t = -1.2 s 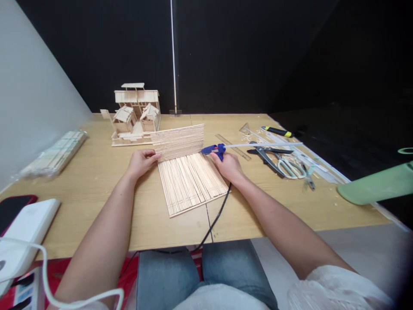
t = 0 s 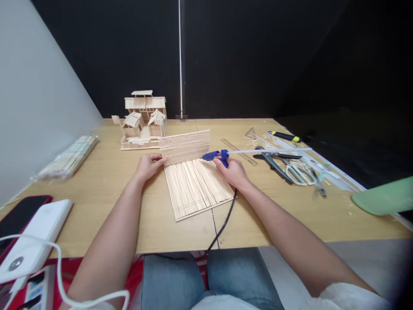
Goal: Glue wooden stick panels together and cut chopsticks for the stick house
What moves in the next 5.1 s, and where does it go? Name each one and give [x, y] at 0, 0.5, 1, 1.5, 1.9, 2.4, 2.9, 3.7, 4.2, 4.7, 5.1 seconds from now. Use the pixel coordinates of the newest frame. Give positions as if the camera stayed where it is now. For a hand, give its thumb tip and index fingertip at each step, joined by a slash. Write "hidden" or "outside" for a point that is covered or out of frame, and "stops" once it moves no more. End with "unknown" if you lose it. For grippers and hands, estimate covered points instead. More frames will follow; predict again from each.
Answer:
blue hot glue gun: [218, 156] [209, 158] [207, 158] [209, 157] [214, 156] [216, 154] [222, 153] [229, 152] [228, 151] [197, 158] [193, 159]
right hand: [215, 160]/[216, 163] [205, 161]/[207, 160] [203, 162]/[206, 161] [205, 162]/[209, 163] [210, 160]/[213, 163] [212, 157]/[216, 163] [218, 156]/[220, 164] [224, 153]/[226, 163] [226, 153]/[229, 163] [195, 164]/[199, 169] [189, 164]/[194, 166]

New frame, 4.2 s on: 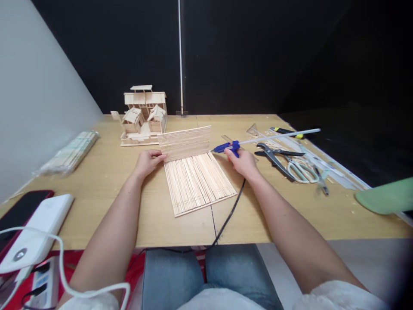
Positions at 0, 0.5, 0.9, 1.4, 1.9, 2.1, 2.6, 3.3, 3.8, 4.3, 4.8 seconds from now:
blue hot glue gun: [229, 147] [197, 155] [193, 155] [196, 157] [196, 156] [197, 156] [198, 155] [203, 153] [204, 152] [202, 153] [188, 157]
right hand: [227, 150]/[230, 160] [195, 161]/[199, 166] [189, 160]/[194, 163] [191, 161]/[198, 164] [192, 161]/[200, 163] [194, 161]/[200, 163] [195, 161]/[202, 162] [198, 159]/[204, 164] [200, 157]/[206, 164] [200, 158]/[206, 163] [185, 162]/[190, 162]

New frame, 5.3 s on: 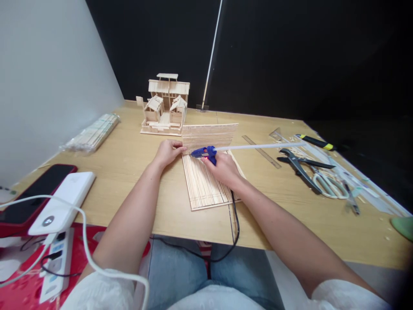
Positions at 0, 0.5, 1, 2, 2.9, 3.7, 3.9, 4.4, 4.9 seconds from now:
blue hot glue gun: [206, 153] [206, 154] [204, 155] [204, 154] [208, 154] [213, 151] [219, 150] [207, 152] [218, 149]
right hand: [203, 158]/[207, 158] [202, 159]/[208, 160] [201, 160]/[205, 160] [200, 159]/[206, 160] [205, 158]/[211, 158] [210, 156]/[216, 158] [216, 155]/[222, 160] [204, 157]/[208, 157] [213, 154]/[217, 157]

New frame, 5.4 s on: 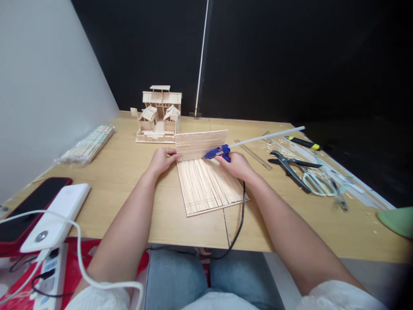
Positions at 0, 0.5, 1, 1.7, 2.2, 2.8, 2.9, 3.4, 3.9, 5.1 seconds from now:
blue hot glue gun: [220, 152] [231, 150] [248, 146] [251, 153] [250, 155] [254, 159] stops
right hand: [215, 158]/[220, 164] [226, 155]/[229, 162] [246, 150]/[248, 160] [246, 156]/[250, 166] [248, 157]/[256, 162] [233, 144]/[233, 129] [232, 139]/[227, 125] [228, 137]/[227, 129] [227, 134]/[229, 127] [217, 151]/[217, 149]

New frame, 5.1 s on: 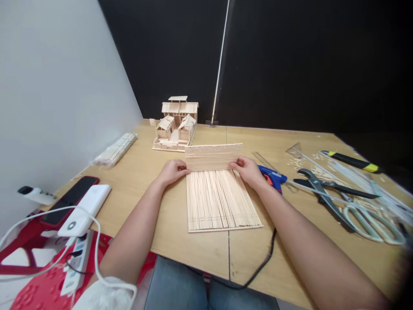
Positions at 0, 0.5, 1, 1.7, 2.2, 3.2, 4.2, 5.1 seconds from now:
large square wooden stick panel: [219, 199] [219, 199] [219, 199] [219, 199] [219, 199] [216, 193] [215, 192] [208, 193]
right hand: [229, 165]/[229, 162] [229, 165]/[229, 161] [229, 163]/[228, 161] [230, 164]/[229, 162] [231, 164]/[229, 163] [233, 162]/[230, 160] [245, 187]/[245, 174] [250, 194]/[247, 187]

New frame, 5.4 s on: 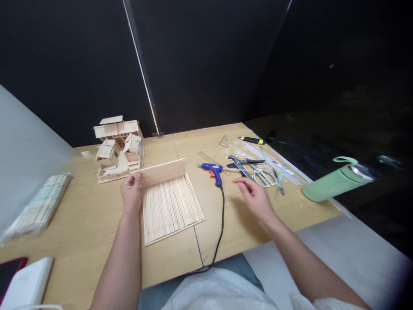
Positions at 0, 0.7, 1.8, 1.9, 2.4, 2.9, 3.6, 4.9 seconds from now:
left hand: [140, 174]/[141, 176] [144, 174]/[142, 175] [138, 175]/[141, 173] [138, 175]/[141, 174] [139, 175]/[140, 176] [133, 174]/[139, 174] [123, 173]/[138, 171] [134, 173]/[137, 172]
right hand: [240, 184]/[234, 184] [254, 187]/[257, 196] [179, 167]/[182, 155] [180, 167]/[183, 156] [182, 170]/[182, 158] stops

